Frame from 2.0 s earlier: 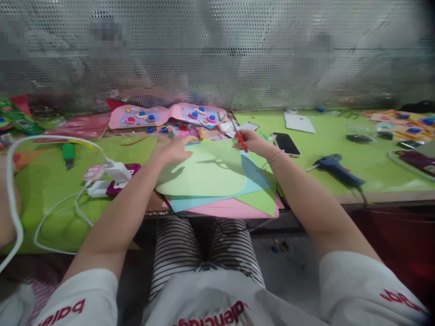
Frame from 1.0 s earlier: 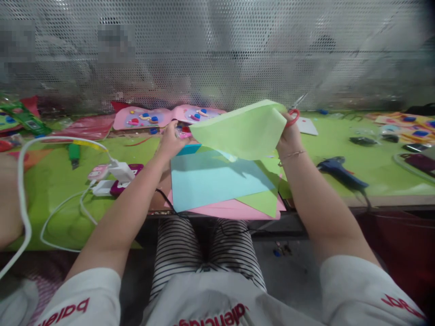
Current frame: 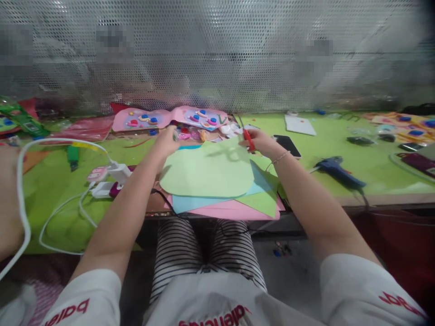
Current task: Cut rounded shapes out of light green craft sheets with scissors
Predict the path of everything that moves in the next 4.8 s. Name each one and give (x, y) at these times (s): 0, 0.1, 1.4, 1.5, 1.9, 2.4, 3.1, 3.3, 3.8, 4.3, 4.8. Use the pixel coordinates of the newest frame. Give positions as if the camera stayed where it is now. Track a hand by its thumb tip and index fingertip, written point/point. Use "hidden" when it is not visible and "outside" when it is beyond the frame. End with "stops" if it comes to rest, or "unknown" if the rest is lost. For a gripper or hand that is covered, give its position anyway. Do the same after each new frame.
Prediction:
light green rounded craft sheet: (209, 170) (210, 177) (204, 179) stops
red-handled scissors: (246, 135) (243, 136) (249, 146) (249, 144) (246, 146) (246, 147) (245, 147) (245, 148) (244, 149) (242, 149) (241, 148)
left hand: (185, 143)/(181, 130) (194, 147)/(194, 137) (202, 144)/(203, 146) stops
right hand: (235, 146)/(245, 139) (233, 149)/(244, 142) (242, 150)/(253, 153) (242, 149)/(253, 153) (241, 152)/(253, 155) (240, 150)/(253, 156) (241, 148)/(254, 157) (241, 149)/(254, 156) (240, 151)/(254, 158) (238, 153)/(252, 157) (234, 151)/(247, 158)

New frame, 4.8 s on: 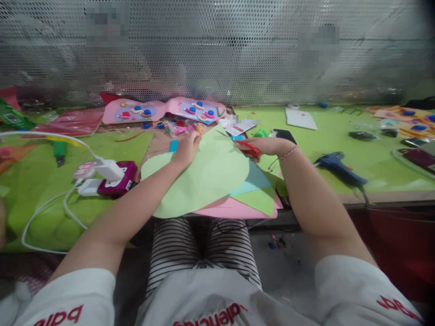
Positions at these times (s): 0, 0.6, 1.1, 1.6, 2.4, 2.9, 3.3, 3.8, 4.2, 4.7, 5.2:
left hand: (199, 137)/(200, 141) (200, 138)/(200, 142) (203, 139)/(203, 142) (208, 140)/(207, 143) (210, 143)/(209, 147) (210, 143)/(210, 147) (202, 138)/(202, 141) stops
right hand: (231, 146)/(245, 153) (231, 144)/(247, 153) (232, 145)/(244, 153) (235, 153)/(245, 153) (235, 154)/(246, 155) (235, 153)/(244, 154) (233, 142)/(239, 144) (234, 149)/(245, 150) stops

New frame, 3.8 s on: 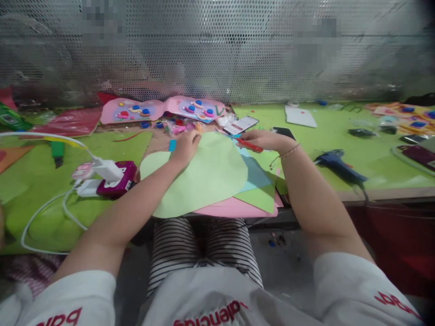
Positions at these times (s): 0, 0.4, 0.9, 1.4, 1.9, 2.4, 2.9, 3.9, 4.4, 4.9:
red-handled scissors: (240, 140) (241, 142) (241, 142) (241, 142) (240, 142) (240, 142) (240, 142) (241, 133) (245, 132) (241, 140)
left hand: (199, 137)/(200, 139) (200, 138)/(202, 141) (200, 137)/(202, 140) (201, 137)/(202, 141) (201, 137)/(202, 141) (201, 138)/(202, 141) (201, 137)/(202, 140) (196, 134)/(196, 137) (194, 127)/(195, 131) (189, 140)/(190, 140)
right hand: (233, 148)/(244, 148) (235, 148)/(244, 150) (235, 150)/(244, 151) (235, 149)/(245, 151) (235, 148)/(246, 150) (236, 149)/(245, 149) (237, 149)/(241, 149) (235, 138)/(243, 144) (235, 131)/(246, 142) (237, 144)/(242, 146)

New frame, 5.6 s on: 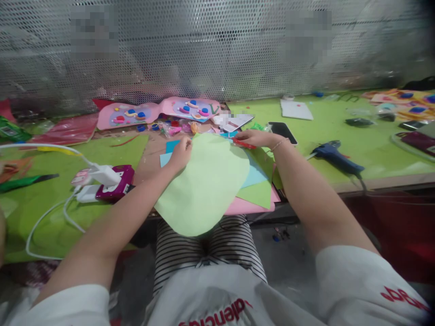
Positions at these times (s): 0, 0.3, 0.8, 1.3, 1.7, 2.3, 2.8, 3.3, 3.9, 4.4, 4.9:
light green rounded craft sheet: (203, 182) (203, 182) (203, 182) (203, 182) (203, 183) (202, 183) (204, 182) (211, 167) (213, 170) (196, 191) (196, 204)
red-handled scissors: (235, 140) (236, 140) (236, 140) (237, 140) (237, 141) (237, 140) (240, 134) (250, 113) (240, 124) (228, 132) (218, 145)
left hand: (190, 146)/(191, 145) (190, 146)/(191, 145) (189, 146)/(191, 145) (190, 145)/(191, 145) (190, 146)/(191, 145) (190, 146)/(191, 146) (189, 146)/(191, 144) (184, 141)/(182, 138) (189, 144)/(186, 141) (189, 144)/(189, 151) (196, 154)/(193, 163)
right hand: (234, 146)/(234, 147) (232, 145)/(236, 147) (233, 146)/(243, 146) (233, 147)/(244, 146) (233, 147)/(244, 146) (235, 146)/(244, 147) (235, 137)/(241, 140) (241, 113)/(243, 121) (231, 133)/(236, 129) (231, 136)/(227, 133) (223, 148)/(220, 143)

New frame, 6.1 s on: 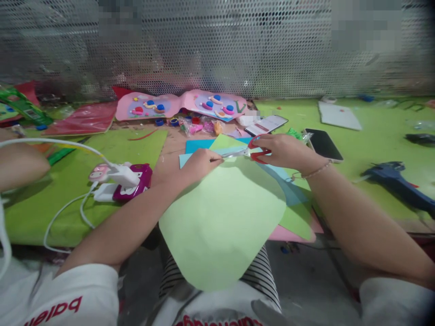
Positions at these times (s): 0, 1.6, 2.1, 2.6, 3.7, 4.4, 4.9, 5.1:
light green rounded craft sheet: (222, 219) hidden (225, 218) (224, 218) (226, 212) (224, 207) stops
red-handled scissors: (247, 152) (250, 148) (250, 148) (249, 149) (255, 141) stops
right hand: (254, 156)/(249, 149) (257, 151)/(253, 144) (256, 151)/(251, 145) (256, 152)/(251, 147) (246, 154)/(256, 147) (249, 155)/(259, 147) stops

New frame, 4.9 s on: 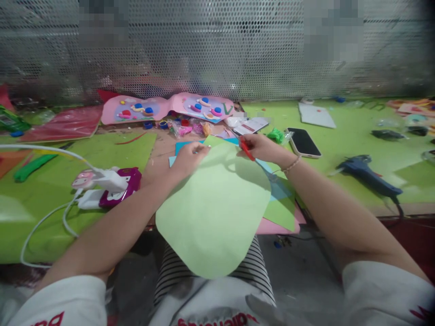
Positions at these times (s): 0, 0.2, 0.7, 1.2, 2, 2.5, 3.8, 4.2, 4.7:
light green rounded craft sheet: (214, 207) (215, 208) (214, 215) (214, 216) (215, 216) (215, 217) (225, 177) (224, 162) (230, 142)
red-handled scissors: (242, 142) (243, 143) (239, 149) (234, 149) (235, 150) (235, 149) (267, 120) (272, 116) (290, 109)
left hand: (207, 150)/(207, 151) (208, 156)/(208, 154) (208, 158)/(209, 153) (210, 161)/(210, 166) (211, 160)/(212, 166) (211, 161)/(214, 163) (198, 150)/(199, 139) (201, 152)/(200, 145) (205, 155)/(204, 153)
right hand: (235, 157)/(244, 149) (238, 155)/(245, 149) (244, 154)/(241, 147) (241, 153)/(237, 146) (242, 153)/(237, 147) (244, 152)/(238, 147) (254, 128)/(260, 127) (257, 126)/(267, 123) (272, 117)/(282, 115)

